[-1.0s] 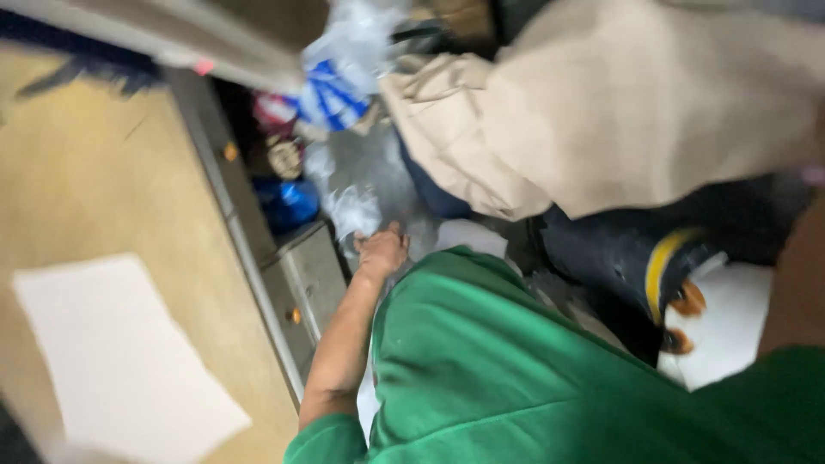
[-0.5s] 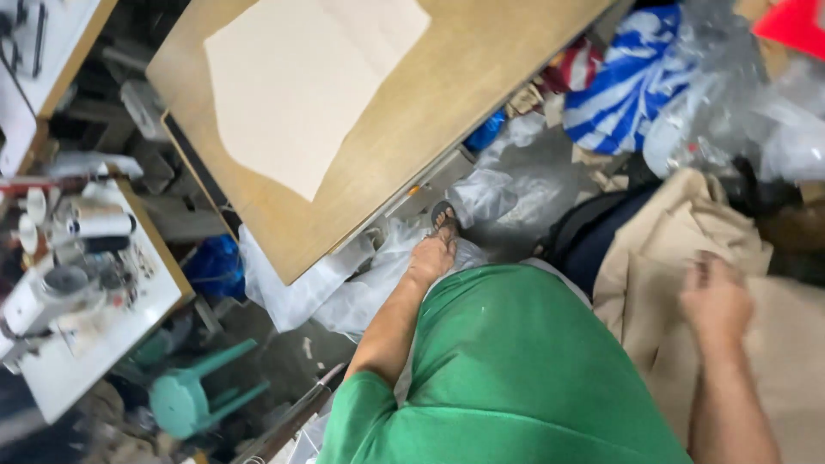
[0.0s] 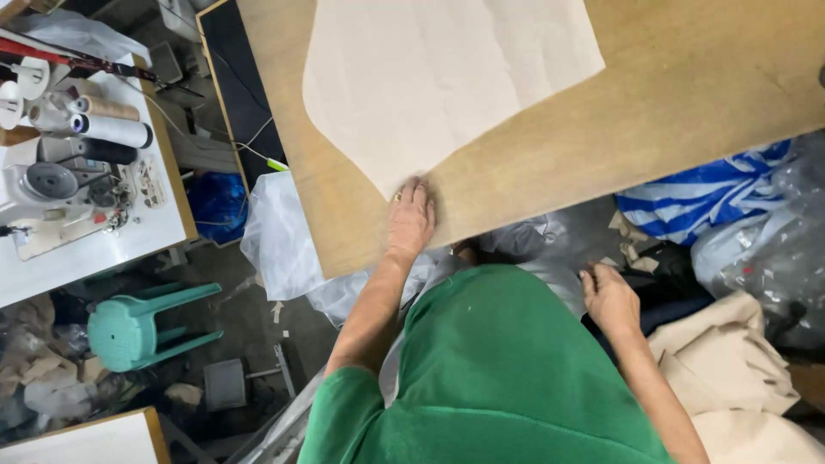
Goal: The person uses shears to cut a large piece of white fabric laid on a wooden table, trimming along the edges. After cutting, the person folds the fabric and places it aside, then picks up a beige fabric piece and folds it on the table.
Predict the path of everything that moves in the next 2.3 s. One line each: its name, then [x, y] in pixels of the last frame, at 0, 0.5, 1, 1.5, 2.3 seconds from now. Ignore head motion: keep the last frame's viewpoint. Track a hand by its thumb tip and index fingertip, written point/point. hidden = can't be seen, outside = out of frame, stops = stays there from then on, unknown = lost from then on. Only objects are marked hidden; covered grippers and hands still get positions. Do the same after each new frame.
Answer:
off-white cut fabric panel: [438, 71] [436, 47] [524, 21] [525, 40] [529, 45]
left hand: [431, 204]/[425, 181] [421, 161]/[396, 139] [500, 153]/[479, 126] [495, 161]/[467, 136] [495, 180]/[458, 162]
right hand: [582, 272]/[589, 264] [539, 126]/[546, 97] [631, 82]/[655, 50] [659, 53]/[693, 31] [690, 36]/[698, 42]

